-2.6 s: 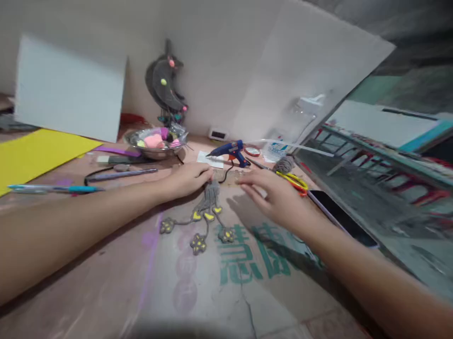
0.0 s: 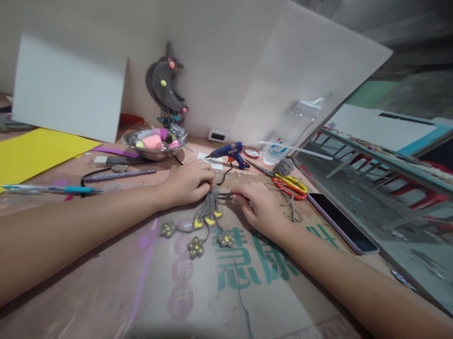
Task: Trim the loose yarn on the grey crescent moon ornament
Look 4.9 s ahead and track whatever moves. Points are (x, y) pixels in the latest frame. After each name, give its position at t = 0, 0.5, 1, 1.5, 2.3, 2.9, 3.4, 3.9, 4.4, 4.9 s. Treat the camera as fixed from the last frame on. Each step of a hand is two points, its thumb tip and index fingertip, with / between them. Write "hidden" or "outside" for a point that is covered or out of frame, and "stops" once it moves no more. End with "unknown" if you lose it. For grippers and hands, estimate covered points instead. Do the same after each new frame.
grey yarn crescent moon ornament with yellow charms: (212, 194) (212, 194) (212, 194) (213, 194) (214, 194) (211, 192) (223, 155) (227, 122) (260, 93) (296, 65)
small pink thread snips: (227, 196) (226, 199) (226, 197) (229, 195) (229, 195) (232, 188) (243, 193) stops
left hand: (208, 183)/(210, 191) (207, 183)/(212, 189) (206, 184)/(212, 189) (206, 187)/(211, 196) (208, 185)/(214, 185) (215, 182)/(208, 177) (226, 122)/(223, 128) (231, 77)/(231, 63) (241, 91)/(256, 133) (235, 132)/(234, 164)
right hand: (235, 197)/(231, 196) (234, 199)/(229, 198) (234, 197)/(229, 197) (237, 195)/(233, 193) (237, 194)/(233, 194) (239, 190)/(234, 181) (253, 170)/(240, 175) (249, 131)/(239, 136) (279, 109)/(269, 121) (309, 92)/(299, 108)

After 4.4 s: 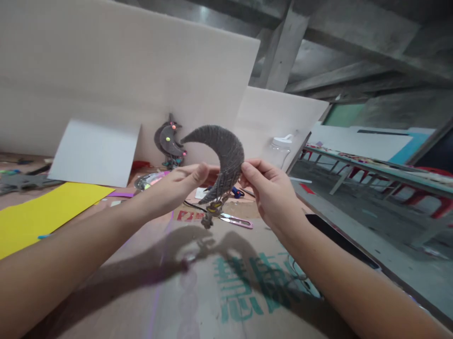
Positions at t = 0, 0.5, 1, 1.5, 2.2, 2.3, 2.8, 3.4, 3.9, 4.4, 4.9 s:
grey yarn crescent moon ornament with yellow charms: (230, 155) (247, 140) (238, 149) (243, 145) (246, 143) (246, 143) (246, 145) (245, 145) (240, 150) (225, 187) (227, 188)
left hand: (214, 164)/(232, 179) (219, 179)/(222, 200) (212, 178)/(217, 183) (226, 208)/(231, 199) (218, 198)/(222, 211) (217, 203)/(221, 214) (228, 202)/(229, 198) (224, 204)/(225, 206) (216, 180)/(224, 188) (207, 217)/(216, 229) (212, 230)/(212, 228)
right hand: (243, 165)/(239, 170) (259, 154)/(257, 161) (248, 161)/(245, 166) (254, 158)/(252, 164) (256, 156)/(254, 162) (257, 156)/(254, 162) (257, 156)/(255, 164) (255, 157)/(253, 163) (250, 158)/(248, 163) (233, 191)/(234, 199) (235, 193)/(238, 203)

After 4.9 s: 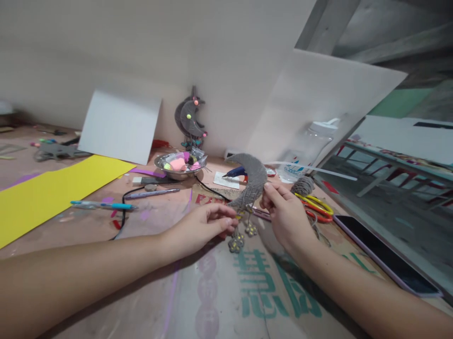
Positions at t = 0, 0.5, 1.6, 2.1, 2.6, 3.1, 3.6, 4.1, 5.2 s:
grey yarn crescent moon ornament with yellow charms: (256, 176) (261, 171) (241, 193) (253, 180) (253, 182) (242, 193) (228, 205) (227, 204) (224, 202)
left hand: (236, 220)/(235, 218) (238, 224)/(238, 224) (221, 196)/(233, 205) (231, 227)/(233, 231) (226, 223)/(223, 229) (225, 200)/(235, 208) (223, 200)/(219, 214) (222, 200)/(217, 214) (220, 195)/(214, 210)
right hand: (266, 183)/(267, 194) (275, 183)/(273, 196) (252, 195)/(253, 206) (265, 186)/(267, 201) (263, 187)/(267, 202) (254, 196)/(254, 209) (240, 205)/(237, 212) (230, 216)/(232, 216) (256, 194)/(252, 200)

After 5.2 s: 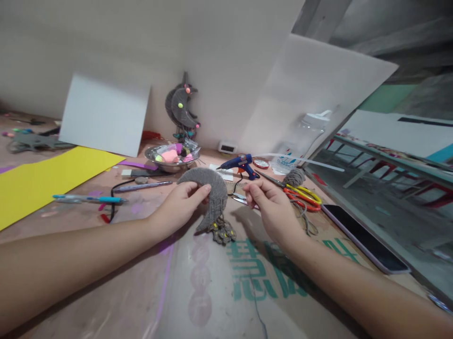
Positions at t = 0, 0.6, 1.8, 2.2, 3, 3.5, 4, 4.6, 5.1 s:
grey yarn crescent moon ornament with yellow charms: (217, 192) (219, 195) (230, 191) (256, 163) (257, 170) (224, 201) stops
small pink thread snips: (240, 199) (240, 199) (240, 199) (240, 199) hidden hidden (247, 199) (253, 231) (257, 198)
left hand: (213, 186)/(207, 201) (214, 187)/(207, 203) (221, 194)/(221, 209) (221, 206)/(232, 202) unknown
right hand: (249, 183)/(245, 190) (239, 193)/(238, 196) (237, 193)/(240, 200) (259, 175)/(258, 182) (265, 178)/(265, 190) (231, 198)/(235, 209) (246, 208)/(244, 200) (254, 222)/(247, 216) (260, 203)/(255, 206)

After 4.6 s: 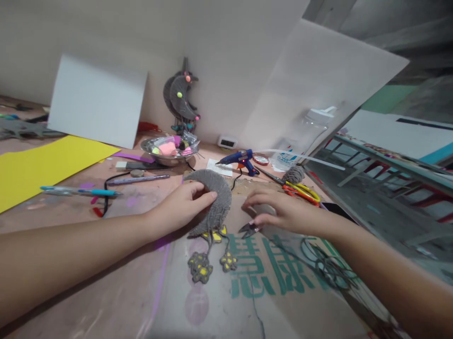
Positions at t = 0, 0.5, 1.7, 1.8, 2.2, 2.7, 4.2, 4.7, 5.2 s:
grey yarn crescent moon ornament with yellow charms: (222, 196) (222, 199) (224, 205) stops
small pink thread snips: (251, 228) (257, 195) (241, 213) (241, 214) (242, 214) (241, 215) (244, 212) (241, 217) (241, 219)
left hand: (218, 194)/(203, 207) (220, 195)/(206, 209) (221, 204)/(208, 216) (221, 204)/(208, 216) (220, 204)/(208, 216) (222, 204)/(211, 215) (221, 199)/(209, 212) (222, 202)/(212, 214) (222, 202)/(213, 214)
right hand: (253, 219)/(246, 213) (260, 200)/(254, 203) (247, 215)/(236, 215) (247, 215)/(235, 215) (247, 216)/(236, 215) (247, 216)/(235, 214) (245, 217)/(239, 211) (240, 222)/(232, 213) (240, 223)/(233, 216)

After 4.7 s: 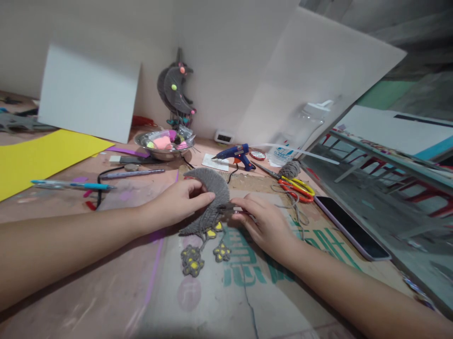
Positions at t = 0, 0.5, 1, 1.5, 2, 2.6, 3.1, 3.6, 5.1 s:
small pink thread snips: (236, 209) (235, 211) (237, 208) (235, 211) (234, 211) (235, 209) (235, 210) (235, 210) (236, 199)
right hand: (235, 214)/(227, 205) (234, 215)/(228, 208) (237, 213)/(229, 204) (234, 216)/(227, 207) (235, 216)/(227, 210) (236, 215)/(228, 205) (235, 216)/(227, 208) (236, 214)/(227, 206) (242, 207)/(234, 198)

